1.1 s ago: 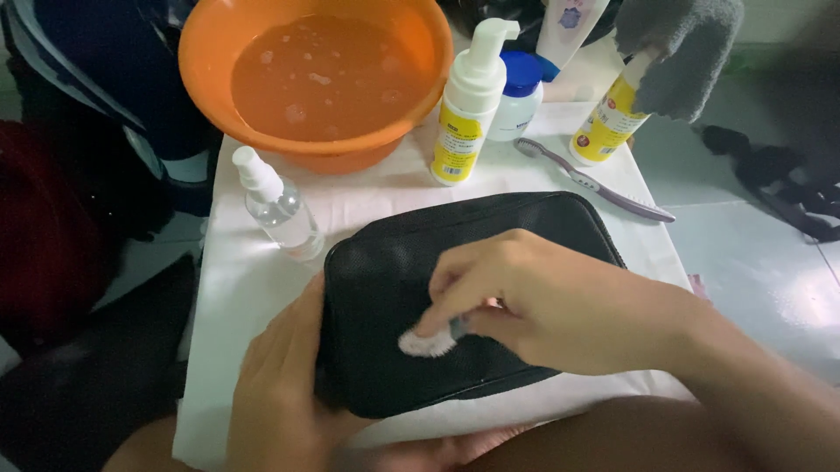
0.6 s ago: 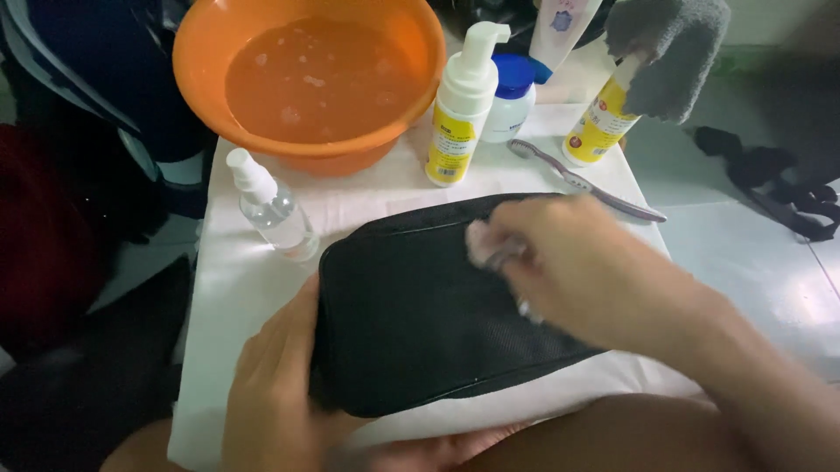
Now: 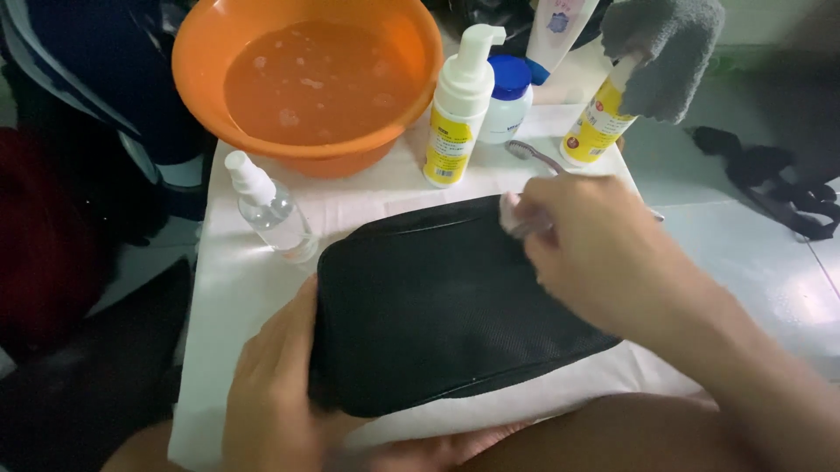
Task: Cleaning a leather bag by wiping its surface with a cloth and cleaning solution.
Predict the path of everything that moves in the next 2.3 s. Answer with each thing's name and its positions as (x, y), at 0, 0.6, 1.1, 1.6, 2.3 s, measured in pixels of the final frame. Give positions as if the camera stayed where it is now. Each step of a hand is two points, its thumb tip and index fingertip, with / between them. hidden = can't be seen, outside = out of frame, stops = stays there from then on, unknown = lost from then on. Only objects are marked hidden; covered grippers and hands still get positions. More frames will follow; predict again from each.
small crumpled white cloth: (520, 219) (531, 205) (461, 273) (457, 290) (461, 308)
right hand: (541, 235)/(521, 227) (546, 231)/(530, 219) (488, 286)/(469, 283) (487, 307)/(462, 294) (484, 325)/(470, 320)

